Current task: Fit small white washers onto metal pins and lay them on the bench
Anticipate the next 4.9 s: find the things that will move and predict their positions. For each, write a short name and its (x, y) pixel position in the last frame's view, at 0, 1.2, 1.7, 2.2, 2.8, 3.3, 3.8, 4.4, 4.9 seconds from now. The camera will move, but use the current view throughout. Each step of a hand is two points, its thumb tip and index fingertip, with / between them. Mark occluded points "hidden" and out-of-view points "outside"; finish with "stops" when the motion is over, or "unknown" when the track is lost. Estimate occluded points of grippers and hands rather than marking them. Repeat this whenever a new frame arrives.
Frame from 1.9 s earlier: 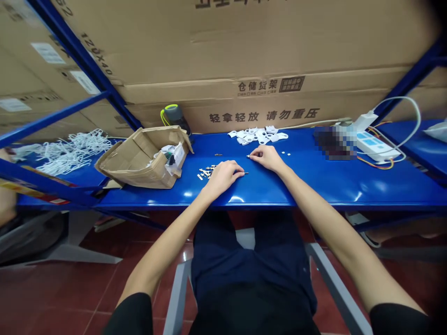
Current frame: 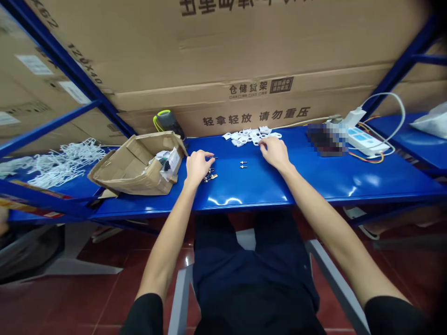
thin metal pin: (213, 158) (236, 149) (244, 152) stops
small white washer: hidden (278, 150) (264, 150) (247, 150) stops
left hand: (214, 158)/(215, 156) (233, 150)/(234, 152) (240, 152)/(242, 153) (242, 151)/(243, 152) stops
right hand: (262, 145)/(258, 146) (279, 151)/(281, 151) (264, 151)/(263, 152) (247, 152)/(248, 149) (247, 150)/(248, 148) (247, 151)/(247, 148) (248, 149)/(249, 147) (247, 150)/(246, 149) (245, 153)/(246, 150)

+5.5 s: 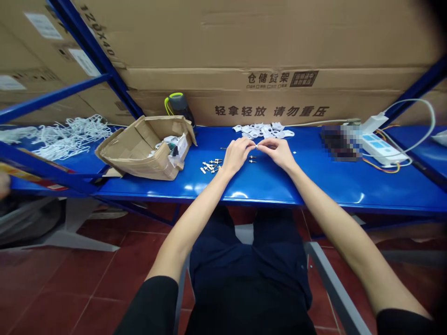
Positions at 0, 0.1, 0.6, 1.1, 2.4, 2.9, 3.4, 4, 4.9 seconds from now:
thin metal pin: (256, 146) (257, 147) (253, 153) stops
thin metal pin: (223, 148) (223, 148) (222, 148) (220, 148) (248, 144) (249, 143) (250, 145) (250, 144) (254, 144)
small white washer: (256, 146) (257, 147) (251, 153) stops
small white washer: (295, 153) (295, 153) (295, 153) (295, 153) (295, 153) (295, 153) (291, 151) (286, 149) (254, 144)
left hand: (255, 145)/(255, 148) (255, 146)/(255, 148) (234, 142)/(238, 140) (218, 150)/(220, 146) (245, 143)/(245, 145) (246, 142)/(247, 144) (247, 144)/(250, 143) (248, 144)/(251, 141) (252, 144)/(254, 143)
right hand: (257, 147)/(258, 147) (257, 147)/(257, 148) (255, 153)/(254, 154) (254, 154)/(252, 155) (255, 158)/(254, 160) (261, 152)/(258, 152) (296, 144)/(294, 144) (287, 149)/(285, 150) (254, 145)/(259, 142)

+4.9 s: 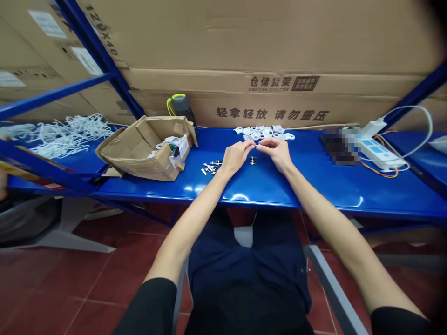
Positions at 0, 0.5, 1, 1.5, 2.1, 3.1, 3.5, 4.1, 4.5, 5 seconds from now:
thin metal pin: (256, 146) (257, 145) (256, 145) (256, 145) (256, 143) (256, 145) (255, 146) (254, 155) stops
small white washer: (256, 146) (258, 146) (257, 145) (256, 146) (257, 144) (256, 145) (255, 146) (252, 155) stops
left hand: (253, 146)/(255, 146) (254, 145)/(257, 145) (254, 145)/(257, 145) (255, 143)/(256, 144) (256, 142)/(256, 143) (258, 144)/(256, 144) (254, 145)/(256, 144) (245, 151)/(249, 147) (242, 150)/(248, 148) (248, 177)/(251, 173)
right hand: (255, 147)/(260, 144) (256, 147)/(261, 144) (256, 146)/(259, 145) (255, 146)/(260, 146) (255, 145)/(261, 146) (255, 147)/(256, 148) (256, 147)/(256, 149) (255, 154)/(254, 155) stops

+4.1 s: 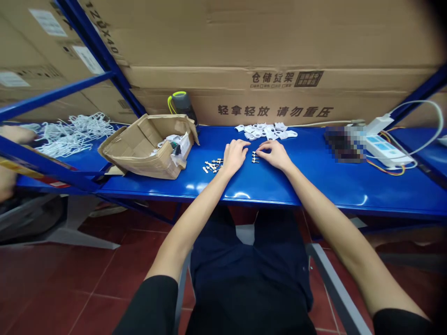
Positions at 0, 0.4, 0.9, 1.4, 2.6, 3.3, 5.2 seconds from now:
left hand: (246, 148)/(250, 144) (244, 147)/(250, 146) (250, 175)/(252, 171) (250, 175)/(253, 171) (256, 182)/(247, 166) (261, 182)/(248, 164) (249, 142)/(251, 143)
right hand: (257, 152)/(255, 153) (257, 152)/(255, 153) (257, 151)/(255, 153) (256, 151)/(255, 153) (260, 183)/(267, 164) (260, 180)/(266, 163) unknown

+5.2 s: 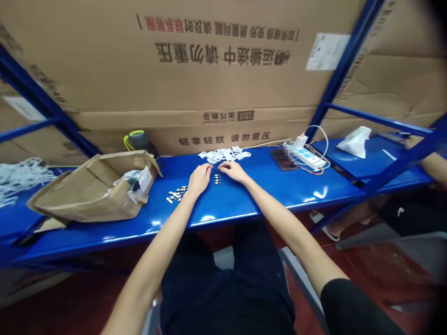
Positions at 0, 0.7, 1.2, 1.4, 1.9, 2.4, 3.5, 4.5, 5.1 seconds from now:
thin metal pin: (218, 180) (218, 180) (218, 180) (218, 180) (218, 177) (215, 176) (200, 173) hidden hidden
thin metal pin: (218, 177) (217, 175) (201, 172) (201, 171) hidden hidden hidden hidden hidden
left hand: (211, 167)/(214, 166) (215, 173)/(216, 174) (201, 171)/(202, 173) (196, 171)/(199, 173) (217, 177)/(218, 178) (216, 177)/(217, 178) (197, 173)/(198, 173) (215, 175)/(217, 175) (205, 172)/(207, 173)

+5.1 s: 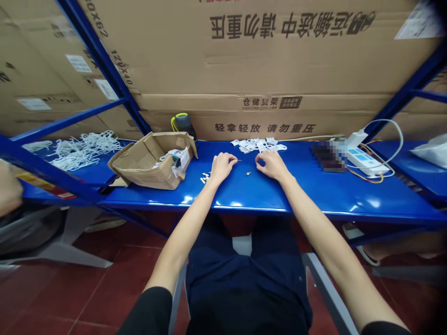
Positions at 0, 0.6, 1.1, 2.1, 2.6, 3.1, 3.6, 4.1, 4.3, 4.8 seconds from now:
thin metal pin: (249, 173) (249, 173) (247, 172) (238, 166) (232, 162) hidden hidden hidden hidden hidden
left hand: (236, 160)/(238, 162) (231, 160)/(232, 161) (247, 171)/(248, 171) (235, 166)/(236, 167) (230, 163)/(230, 162) (214, 147)/(218, 144) (202, 155)/(203, 151) (200, 166)/(202, 161) (200, 169)/(203, 164) (204, 176)/(205, 173)
right hand: (258, 164)/(256, 164) (261, 163)/(256, 163) (248, 172)/(245, 172) (262, 165)/(259, 165) (266, 161)/(262, 158) (229, 169)/(234, 154) (217, 167)/(220, 157) (228, 166)/(225, 160) stops

